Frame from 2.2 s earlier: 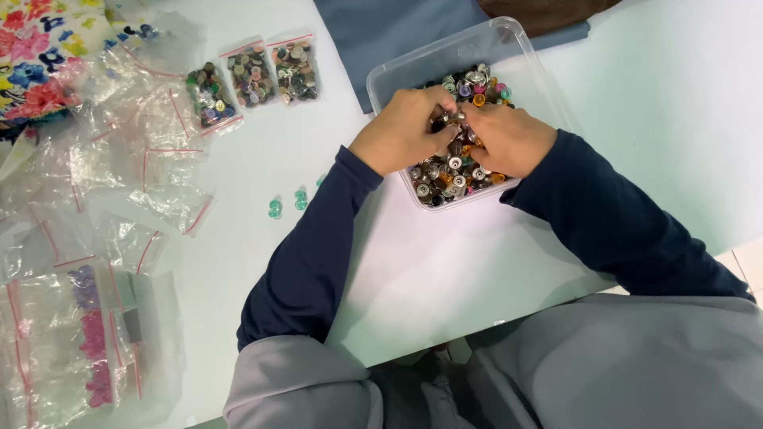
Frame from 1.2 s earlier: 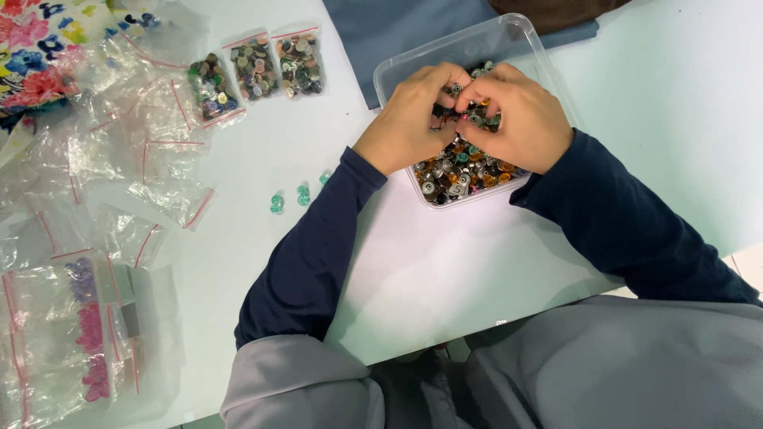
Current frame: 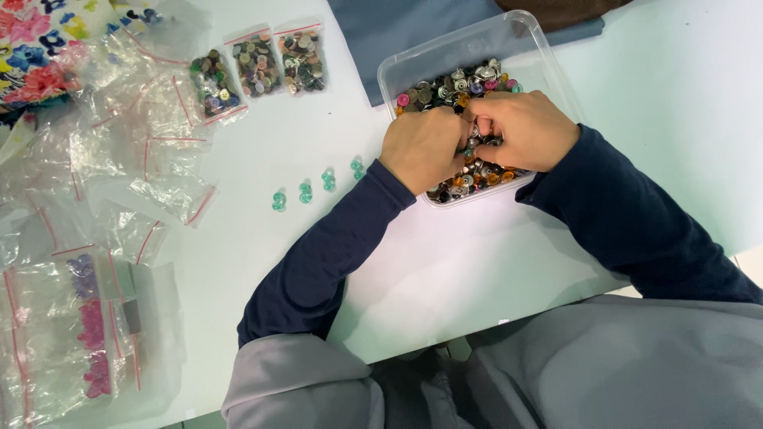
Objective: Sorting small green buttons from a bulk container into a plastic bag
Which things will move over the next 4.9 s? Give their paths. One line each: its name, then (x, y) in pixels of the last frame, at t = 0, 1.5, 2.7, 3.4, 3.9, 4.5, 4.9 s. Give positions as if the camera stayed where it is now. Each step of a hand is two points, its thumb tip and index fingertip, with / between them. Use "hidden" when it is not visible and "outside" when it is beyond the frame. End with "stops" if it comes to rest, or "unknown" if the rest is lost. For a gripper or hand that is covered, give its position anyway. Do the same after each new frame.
small clear zip bag with red seal: (182, 197) (182, 197) (182, 197) (182, 197) (219, 214) (205, 214) (201, 216)
small green button: hidden (340, 155) (232, 226) (220, 234) stops
small green button: hidden (459, 85) hidden (239, 218) stops
left hand: (457, 155)/(446, 157) (351, 146)/(356, 143) (263, 214)/(255, 208) (230, 196)/(225, 179) (247, 209)/(212, 195) (229, 204)/(216, 199) (206, 204)/(206, 200)
right hand: (483, 153)/(481, 133) (458, 86)/(467, 89) (270, 202)/(273, 196) (260, 192)/(253, 181) (245, 206)/(240, 195) (226, 187)/(211, 189) (223, 181)/(210, 173)

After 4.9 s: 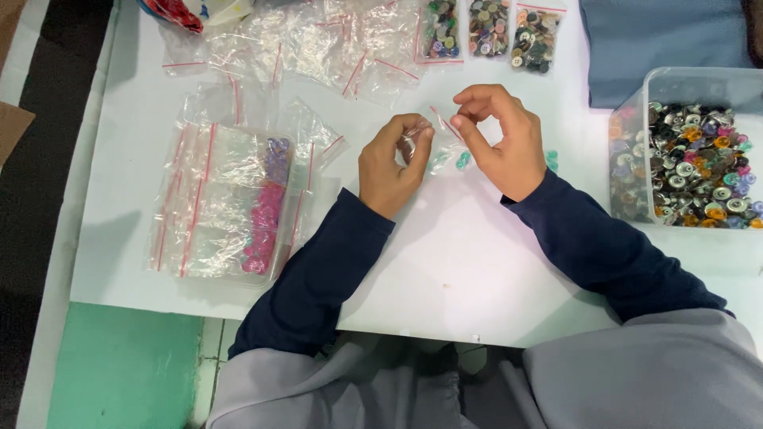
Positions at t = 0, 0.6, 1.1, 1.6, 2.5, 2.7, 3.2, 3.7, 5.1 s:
small clear zip bag with red seal: (429, 141) (419, 135) (431, 143) (424, 161) (431, 163) (430, 160) (431, 158) (416, 156) (420, 133)
left hand: (431, 131)/(428, 128) (420, 128)/(418, 123) (420, 126)/(426, 129) (424, 128)/(427, 129) (429, 131)/(431, 133) (432, 132)/(433, 133) (424, 123)/(425, 127) (412, 119)/(416, 122) (430, 125)/(417, 128)
right hand: (459, 116)/(459, 103) (449, 130)/(442, 133) (457, 118)/(449, 123) (442, 133)/(442, 127) (447, 133)/(449, 126) (447, 132)/(446, 132) (455, 130)/(448, 134) (449, 156)/(442, 148) (464, 133)/(451, 137)

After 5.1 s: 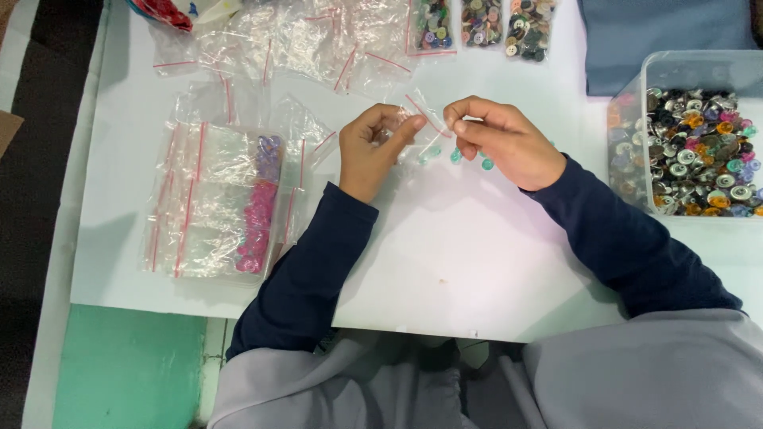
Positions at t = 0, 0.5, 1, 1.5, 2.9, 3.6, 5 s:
small clear zip bag with red seal: (412, 129) (419, 140) (427, 150) (419, 154) (430, 148) (392, 126) (408, 143)
left hand: (423, 120)/(411, 123) (421, 121)/(411, 124) (385, 98)/(437, 113) (419, 109)/(454, 130) (435, 132)/(457, 129) (365, 88)/(408, 83) (383, 104)/(421, 91)
right hand: (458, 128)/(445, 132) (463, 139)/(443, 131) (474, 114)/(459, 120) (459, 133)/(444, 124) (441, 145)/(438, 140) (438, 165)/(418, 162) (466, 164)/(453, 144)

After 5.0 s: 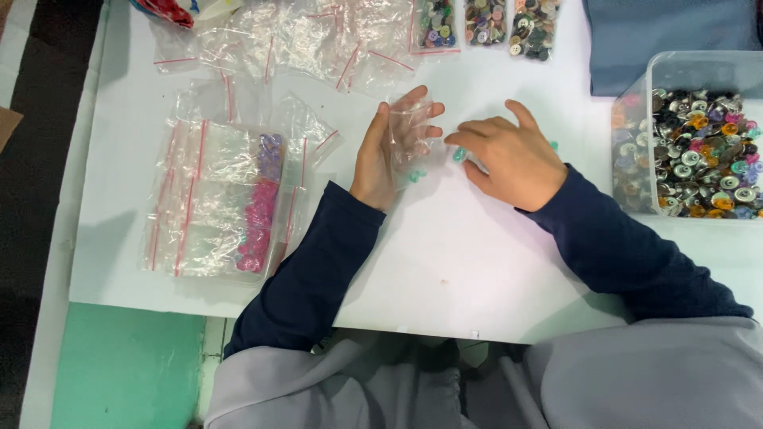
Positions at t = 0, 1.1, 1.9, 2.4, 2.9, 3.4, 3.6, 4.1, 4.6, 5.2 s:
small clear zip bag with red seal: (410, 143) (430, 157) (440, 172) (431, 160) (438, 167) (445, 173) (442, 171) (441, 169) (442, 172) (430, 148)
pair of small green buttons: (516, 151) (516, 151) (516, 151) (509, 145) (501, 139) hidden hidden hidden hidden hidden
pair of small green buttons: (554, 147) hidden hidden hidden hidden hidden hidden (509, 139) hidden hidden
left hand: (385, 104)/(423, 91) (415, 117)/(457, 114) (442, 141)/(471, 138) (414, 117)/(460, 122) (431, 130)/(472, 134) (441, 137)/(480, 148) (439, 135)/(477, 140) (436, 135)/(474, 134) (442, 139)/(472, 137) (398, 116)/(449, 100)
right hand: (468, 165)/(455, 144) (482, 139)/(477, 118) (465, 160)/(455, 135) (511, 133)/(509, 123) (497, 146)/(492, 142) (475, 141)/(471, 127) (526, 139)/(532, 110) (518, 146)/(512, 137) (471, 149)/(463, 144) (436, 174)/(435, 165)

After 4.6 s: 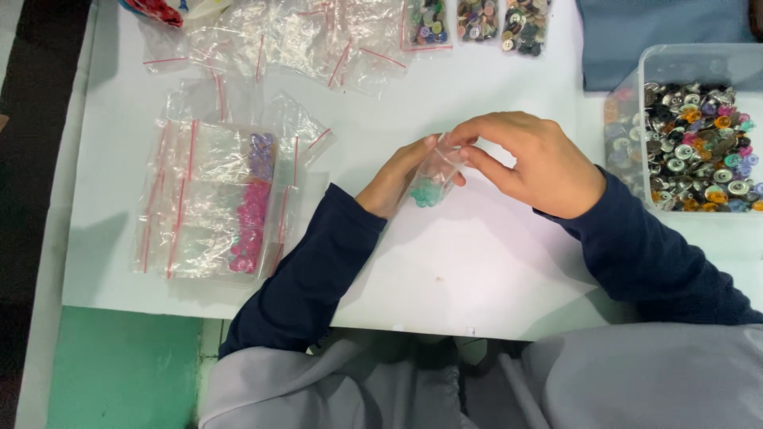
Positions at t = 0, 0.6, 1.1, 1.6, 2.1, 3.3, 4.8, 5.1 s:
small clear zip bag with red seal: (436, 170) (423, 147) (456, 126) (464, 120) (470, 127) (475, 118) (478, 124) (482, 134)
left hand: (435, 138)/(466, 136) (390, 115)/(442, 98) (443, 152)/(438, 151) (443, 143)/(446, 140) (452, 168)/(450, 138) (455, 159)/(449, 136) (440, 150)/(443, 139) (442, 156)/(447, 146)
right hand: (464, 148)/(455, 142) (430, 173)/(429, 164) (454, 146)/(457, 139) (459, 145)/(459, 135) (454, 157)/(454, 140) (461, 144)/(457, 127) (460, 151)/(457, 135) (461, 154)/(456, 131)

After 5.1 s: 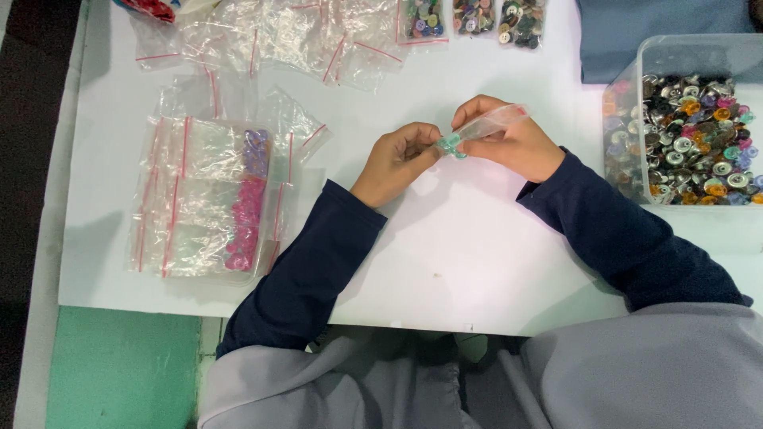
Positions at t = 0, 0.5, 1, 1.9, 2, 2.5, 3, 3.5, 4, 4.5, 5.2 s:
small clear zip bag with red seal: (479, 129) (472, 117) (471, 128) (470, 124) (470, 126) (472, 135) (450, 115) (437, 111) (443, 113) (461, 112) (465, 121)
left hand: (439, 151)/(444, 141) (439, 149)/(441, 141) (449, 160)/(440, 156) (439, 153)/(436, 145) (438, 154)/(437, 145) (443, 153)/(442, 143) (441, 148)/(441, 138) (447, 151)/(441, 144) (435, 150)/(430, 141) (438, 131)/(440, 121) (450, 156)/(449, 145)
right hand: (458, 149)/(454, 125) (460, 147)/(455, 123) (458, 155)/(454, 126) (461, 148)/(457, 121) (465, 150)/(457, 124) (473, 147)/(466, 121) (462, 141)/(457, 122) (458, 141)/(461, 140) (456, 140)/(457, 142) (454, 137)/(451, 129) (451, 136)/(450, 126)

